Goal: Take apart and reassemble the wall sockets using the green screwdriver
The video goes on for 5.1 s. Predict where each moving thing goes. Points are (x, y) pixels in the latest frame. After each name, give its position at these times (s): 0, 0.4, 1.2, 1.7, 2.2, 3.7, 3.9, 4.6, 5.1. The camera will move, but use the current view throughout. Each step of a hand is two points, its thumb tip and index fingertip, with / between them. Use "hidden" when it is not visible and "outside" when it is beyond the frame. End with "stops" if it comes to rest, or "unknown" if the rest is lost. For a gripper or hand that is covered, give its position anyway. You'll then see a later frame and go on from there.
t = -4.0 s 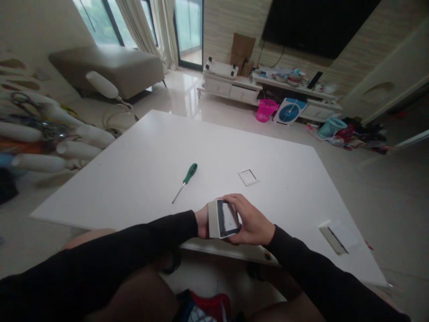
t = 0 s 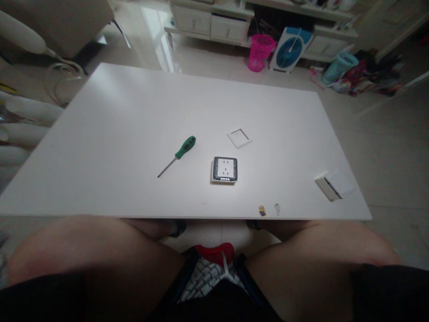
wall socket with dark rim in white box: (225, 170) (225, 170) (225, 170) (225, 170) (226, 170) (232, 179) stops
green screwdriver: (178, 156) (178, 156) (184, 152) (230, 178) (271, 153) (256, 164) stops

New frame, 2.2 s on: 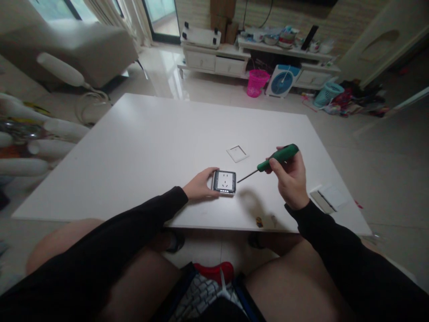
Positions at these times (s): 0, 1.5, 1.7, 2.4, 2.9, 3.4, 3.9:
wall socket with dark rim in white box: (225, 182) (230, 190) stops
green screwdriver: (265, 166) (252, 177) stops
left hand: (220, 195)/(220, 170) (225, 204)/(226, 179) stops
right hand: (269, 159)/(277, 153) (254, 173)/(260, 156) (259, 175)/(263, 156) (254, 177)/(260, 161) (255, 176)/(261, 161) (258, 174)/(263, 161) (258, 175)/(267, 161)

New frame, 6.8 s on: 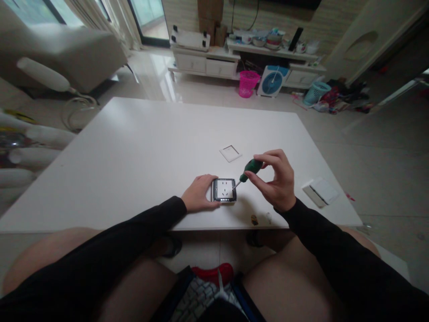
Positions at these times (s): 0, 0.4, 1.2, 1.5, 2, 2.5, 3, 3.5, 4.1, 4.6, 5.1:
right hand: (249, 172)/(253, 158) (250, 173)/(251, 157) (249, 173)/(249, 157) (251, 174)/(249, 155) (250, 173)/(248, 154) (252, 173)/(252, 152) (255, 175)/(250, 155) (252, 173)/(251, 153) (255, 174)/(253, 148) (256, 174)/(253, 148) (250, 174)/(250, 149)

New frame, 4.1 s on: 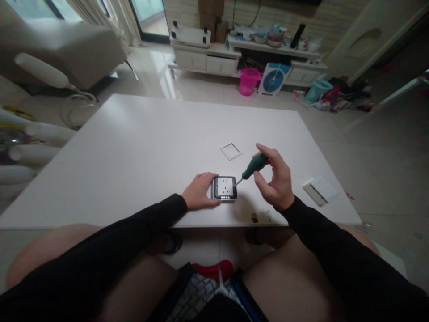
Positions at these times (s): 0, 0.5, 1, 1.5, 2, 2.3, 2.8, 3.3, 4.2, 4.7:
wall socket with dark rim in white box: (225, 187) (225, 187) (225, 187) (225, 187) (225, 187) (225, 187) (223, 185) (213, 171) (222, 186) (220, 184)
green screwdriver: (248, 174) (247, 172) (244, 173) (243, 174) (245, 174) (246, 174) (245, 171) (262, 167) (247, 172) (244, 175)
left hand: (221, 201)/(220, 177) (221, 201)/(220, 177) (221, 201)/(220, 176) (221, 201)/(221, 177) (221, 201)/(221, 177) (221, 200)/(220, 176) (221, 197)/(217, 175) (217, 184)/(204, 164) (218, 198)/(217, 181) (221, 198)/(215, 174)
right hand: (255, 172)/(254, 145) (256, 171)/(254, 145) (250, 172)/(251, 146) (247, 173)/(249, 151) (251, 170)/(252, 152) (247, 168)/(250, 149) (250, 166)/(249, 145) (267, 166)/(274, 147) (250, 167)/(251, 150) (248, 171)/(250, 154)

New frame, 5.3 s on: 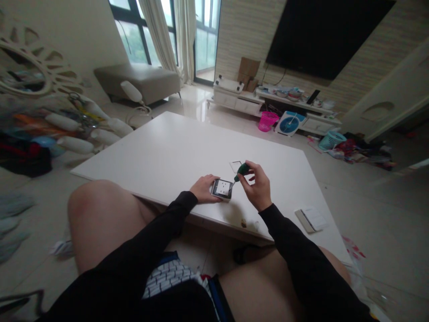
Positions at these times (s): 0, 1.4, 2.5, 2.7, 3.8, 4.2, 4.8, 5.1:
wall socket with dark rim in white box: (223, 189) (223, 188) (222, 162) (222, 161) stops
green screwdriver: (238, 177) (241, 176) (240, 149) (239, 151) (233, 151) stops
left hand: (221, 200)/(222, 180) (220, 201)/(223, 179) (219, 169)/(223, 156) (219, 169)/(224, 154) stops
right hand: (241, 175)/(244, 164) (243, 174)/(248, 162) (244, 149)/(258, 143) (241, 155)/(256, 151) (235, 155)/(247, 149) (236, 155)/(248, 149) (234, 156)/(243, 149) (234, 156)/(242, 149)

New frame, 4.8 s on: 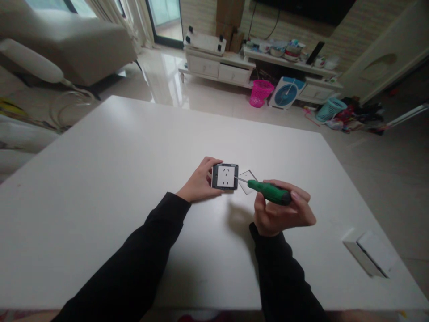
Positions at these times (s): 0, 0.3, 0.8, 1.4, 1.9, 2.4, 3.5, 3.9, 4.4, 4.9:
right hand: (257, 189)/(293, 194) (257, 190)/(292, 194) (253, 190)/(283, 193) (256, 191)/(286, 192) (256, 188)/(294, 188) (257, 190)/(289, 189) (258, 188)/(299, 191) (260, 193)/(289, 190) stops

